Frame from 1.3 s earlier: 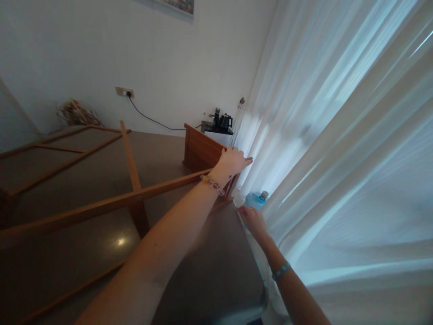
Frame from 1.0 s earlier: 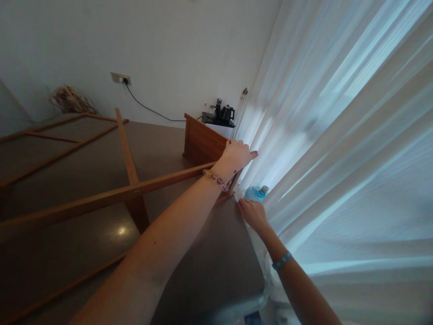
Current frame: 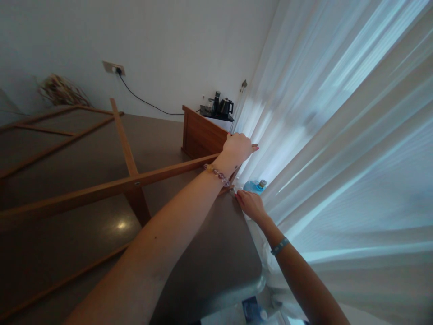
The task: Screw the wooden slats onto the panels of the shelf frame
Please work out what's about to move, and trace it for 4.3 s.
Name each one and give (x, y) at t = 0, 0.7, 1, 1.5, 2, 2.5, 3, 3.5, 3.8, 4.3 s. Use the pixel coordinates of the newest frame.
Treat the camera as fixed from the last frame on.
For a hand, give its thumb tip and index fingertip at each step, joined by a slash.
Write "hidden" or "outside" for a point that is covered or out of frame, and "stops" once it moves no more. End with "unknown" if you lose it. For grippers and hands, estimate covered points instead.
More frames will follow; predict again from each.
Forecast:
wooden shelf frame with panels: (135, 181) (133, 182) (134, 182) (133, 182) (134, 183) (133, 182) (133, 182) (134, 182) (134, 183) (135, 192)
small metal hex key: (235, 190) hidden hidden hidden (238, 199) (241, 205) (239, 203) (238, 200) (241, 204) (245, 210)
left hand: (258, 147)/(244, 146) (258, 147)/(245, 146) (258, 146)/(245, 146) (261, 148)/(248, 148) (264, 150)/(251, 150) (266, 151)/(252, 151) (266, 151)/(252, 151) (265, 150)/(252, 150) (268, 151)/(254, 151) (277, 158)/(262, 158)
right hand: (236, 195)/(238, 199) (232, 194)/(234, 197) (228, 203)/(234, 198) (233, 206)/(237, 201) (239, 199)/(240, 207) (245, 197)/(240, 206) (239, 202)/(240, 206) (239, 199)/(241, 208) (241, 202)/(243, 210) (246, 205)/(246, 202)

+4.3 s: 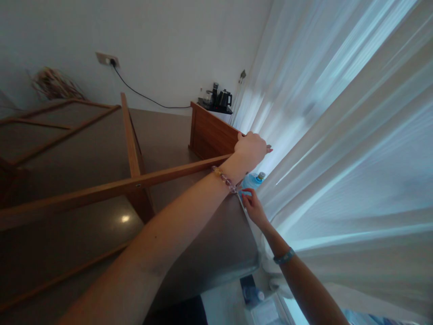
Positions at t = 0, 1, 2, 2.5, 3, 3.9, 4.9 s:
wooden shelf frame with panels: (137, 182) (142, 180) (143, 181) (145, 181) (145, 181) (146, 180) (150, 180)
right hand: (242, 195)/(243, 192) (237, 205)/(241, 205) (250, 194)/(246, 203) (246, 198)/(246, 209) (244, 195)/(247, 209) (241, 200)/(242, 207) (243, 202)/(237, 196)

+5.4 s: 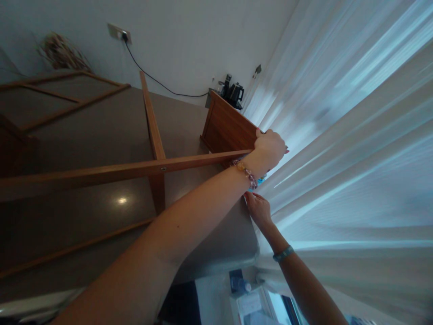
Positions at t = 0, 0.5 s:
right hand: (245, 195)/(243, 196) (255, 197)/(253, 198)

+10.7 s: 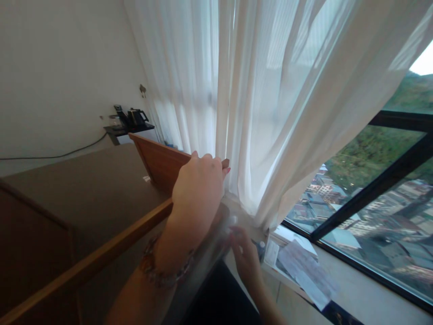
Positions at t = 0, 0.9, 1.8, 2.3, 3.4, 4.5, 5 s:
wooden shelf frame with panels: (64, 271) (79, 272) (78, 275) (83, 270) (92, 262) (80, 271) (81, 268)
right hand: (231, 235)/(229, 231) (233, 233)/(232, 235) (235, 229)/(234, 231) (229, 237)/(226, 236) (231, 230)/(228, 231) (227, 244)/(224, 242) (226, 247)/(220, 241)

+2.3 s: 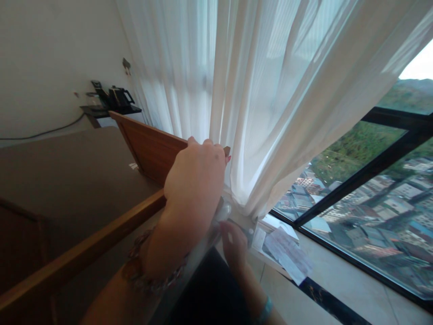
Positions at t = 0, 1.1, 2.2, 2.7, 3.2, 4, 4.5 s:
wooden shelf frame with panels: (51, 271) (62, 262) (46, 273) (47, 270) (52, 266) (49, 269) (45, 268)
right hand: (223, 226)/(219, 225) (225, 219)/(222, 220) (220, 232)/(217, 230) (219, 235)/(213, 229) (229, 214)/(214, 217) (220, 220)/(217, 233) (223, 215)/(212, 234)

